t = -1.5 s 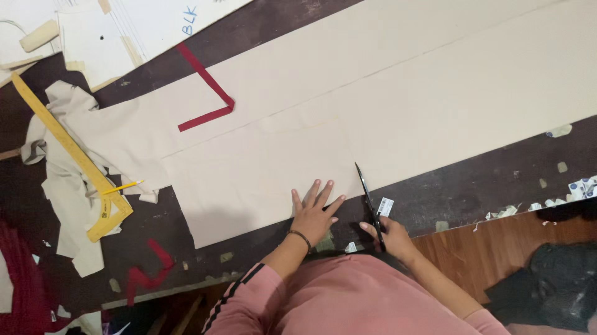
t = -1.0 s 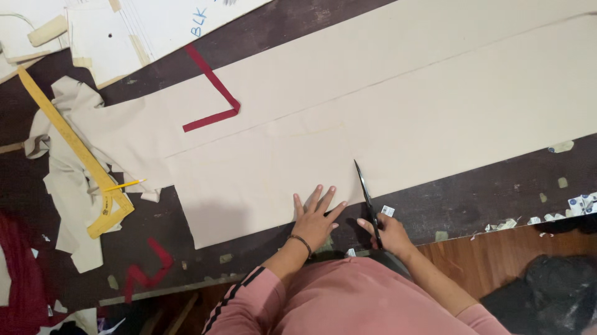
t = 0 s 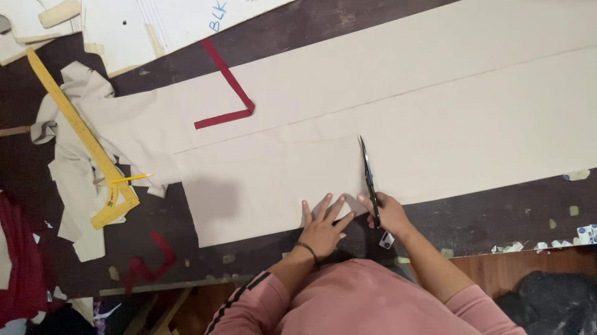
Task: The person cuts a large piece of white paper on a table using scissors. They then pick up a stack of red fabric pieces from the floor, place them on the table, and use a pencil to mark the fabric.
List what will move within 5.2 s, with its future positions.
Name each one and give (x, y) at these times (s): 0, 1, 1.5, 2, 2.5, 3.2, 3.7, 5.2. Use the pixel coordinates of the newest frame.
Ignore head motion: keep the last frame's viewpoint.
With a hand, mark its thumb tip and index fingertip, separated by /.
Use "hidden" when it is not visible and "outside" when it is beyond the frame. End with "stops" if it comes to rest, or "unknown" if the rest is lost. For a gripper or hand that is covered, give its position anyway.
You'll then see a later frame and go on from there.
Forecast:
black tailor's scissors: (370, 182) (408, 134) (407, 116) (400, 120) (393, 127) (374, 136) (364, 138) (337, 139)
left hand: (344, 234)/(353, 213) (361, 169)/(354, 148) (361, 165)/(355, 146) (362, 165)/(355, 145) (363, 168)/(355, 146) (362, 169)/(355, 147) (363, 171)/(354, 149) (323, 162)/(309, 147)
right hand: (356, 196)/(367, 210) (419, 152)/(433, 149) (422, 130)/(430, 123) (414, 134)/(411, 133) (402, 144)/(418, 133) (382, 153)/(399, 143) (374, 155)/(390, 146) (347, 159)/(363, 152)

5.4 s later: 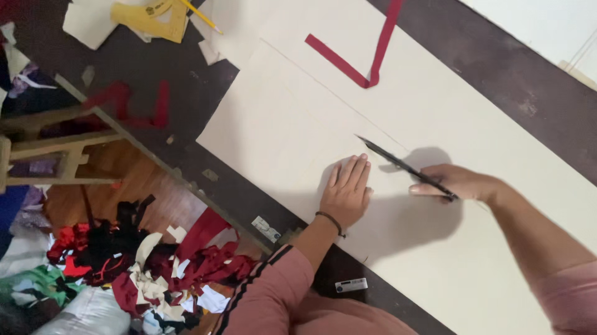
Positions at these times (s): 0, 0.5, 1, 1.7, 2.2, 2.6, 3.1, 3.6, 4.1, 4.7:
black tailor's scissors: (410, 169) (412, 123) (409, 122) (390, 130) (372, 138) (363, 143) (349, 149) (349, 149) (398, 232) (278, 249)
left hand: (370, 187)/(369, 163) (371, 194)/(371, 167) (369, 193)/(368, 167) (369, 195)/(368, 167) (369, 195)/(368, 166) (369, 194)/(368, 166) (368, 194)/(368, 165) (368, 192)/(368, 165) (365, 195)/(374, 177) (274, 210)/(295, 206)
right hand: (410, 192)/(422, 195) (430, 145)/(429, 126) (430, 142)/(425, 126) (412, 147)/(413, 135) (391, 159)/(401, 142) (380, 164)/(394, 142) (372, 147)/(369, 146) (370, 153)/(366, 146) (388, 266)/(420, 266) (259, 260)/(258, 277)

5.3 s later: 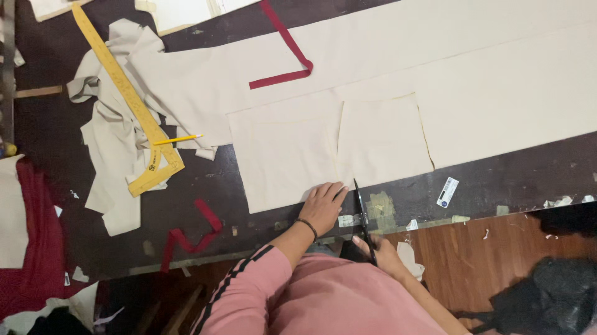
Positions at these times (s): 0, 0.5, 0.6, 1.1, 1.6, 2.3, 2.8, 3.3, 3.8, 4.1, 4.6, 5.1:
black tailor's scissors: (365, 223) (365, 213) (365, 211) (375, 202) (383, 179) (379, 167) (387, 190) (347, 226) (349, 226) (346, 217) (345, 216) (344, 213)
left hand: (339, 208)/(346, 189) (341, 207)/(347, 189) (342, 207)/(346, 190) (344, 207)/(343, 193) (348, 206)/(347, 186) (349, 203)/(347, 183) (334, 201)/(336, 190) (309, 212)/(320, 195) (308, 215)/(320, 197) (307, 214)/(320, 196) (309, 215)/(321, 194) (314, 188)/(326, 177)
right hand: (352, 240)/(361, 251) (355, 226)/(364, 238) (352, 223)/(362, 235) (368, 222)/(387, 231) (385, 200)/(404, 195) (386, 187)/(401, 178) (390, 213)/(407, 214) (331, 238)/(339, 252) (334, 244)/(348, 258) (328, 230)/(343, 245) (329, 229)/(344, 243) (327, 224)/(344, 238)

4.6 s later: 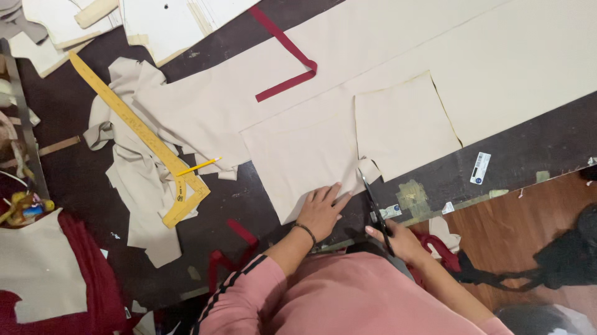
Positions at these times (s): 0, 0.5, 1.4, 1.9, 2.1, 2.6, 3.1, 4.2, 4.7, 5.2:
black tailor's scissors: (377, 212) (375, 209) (368, 203) (362, 189) (361, 184) (360, 177) (355, 167) (388, 105) (370, 104) (361, 108)
left hand: (340, 217)/(349, 194) (340, 189)/(350, 176) (333, 196)/(344, 171) (333, 198)/(340, 164) (332, 196)/(340, 162) (333, 194)/(342, 161) (336, 186)/(343, 161) (329, 173)/(335, 139) (324, 175)/(331, 140) (323, 178)/(329, 139)
right hand: (364, 228)/(380, 239) (360, 224)/(379, 233) (354, 220)/(373, 229) (348, 207)/(366, 216) (353, 206)/(369, 214) (348, 194)/(365, 204) (342, 184)/(360, 197) (399, 119)/(412, 115) (384, 117)/(396, 109) (376, 120)/(358, 124)

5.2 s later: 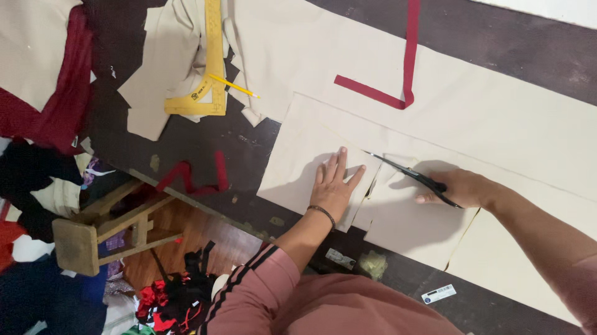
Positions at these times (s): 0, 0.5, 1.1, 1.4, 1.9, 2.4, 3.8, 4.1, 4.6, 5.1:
black tailor's scissors: (414, 176) (400, 170) (389, 167) (376, 161) (365, 155) (360, 150) (266, 229) (269, 230) (264, 226) (274, 230)
left hand: (327, 192)/(362, 167) (336, 185)/(354, 159) (338, 210)/(347, 153) (340, 211)/(345, 153) (339, 210)/(345, 154) (338, 212)/(345, 154) (274, 198)/(269, 174) (276, 198)/(271, 176) (270, 197)/(266, 175) (267, 198)/(263, 177)
right hand: (415, 199)/(397, 183) (391, 193)/(415, 188) (386, 191)/(400, 185) (374, 184)/(387, 182) (358, 178)/(382, 181) (351, 171)/(376, 174) (246, 230)/(251, 244) (249, 232)/(254, 248) (241, 225)/(249, 243) (256, 236)/(266, 254)

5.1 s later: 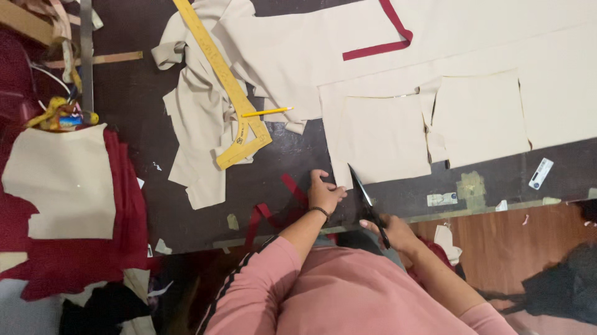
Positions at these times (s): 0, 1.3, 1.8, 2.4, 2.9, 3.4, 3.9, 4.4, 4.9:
black tailor's scissors: (370, 208) (377, 178) (329, 191) (326, 190) (326, 186) (328, 179) (333, 163) (337, 150) (339, 139)
left hand: (344, 189)/(326, 176) (329, 185)/(323, 171) (311, 182)/(315, 175) (328, 151)/(329, 155) (327, 154)/(329, 158) (326, 157)/(328, 158) stops
right hand: (360, 224)/(377, 236) (377, 200)/(395, 201) (320, 199)/(319, 218) (312, 199)/(311, 216) (307, 197)/(310, 216) (310, 189)/(313, 209) (317, 172)/(319, 193) (323, 153)/(325, 175) (323, 146)/(327, 166)

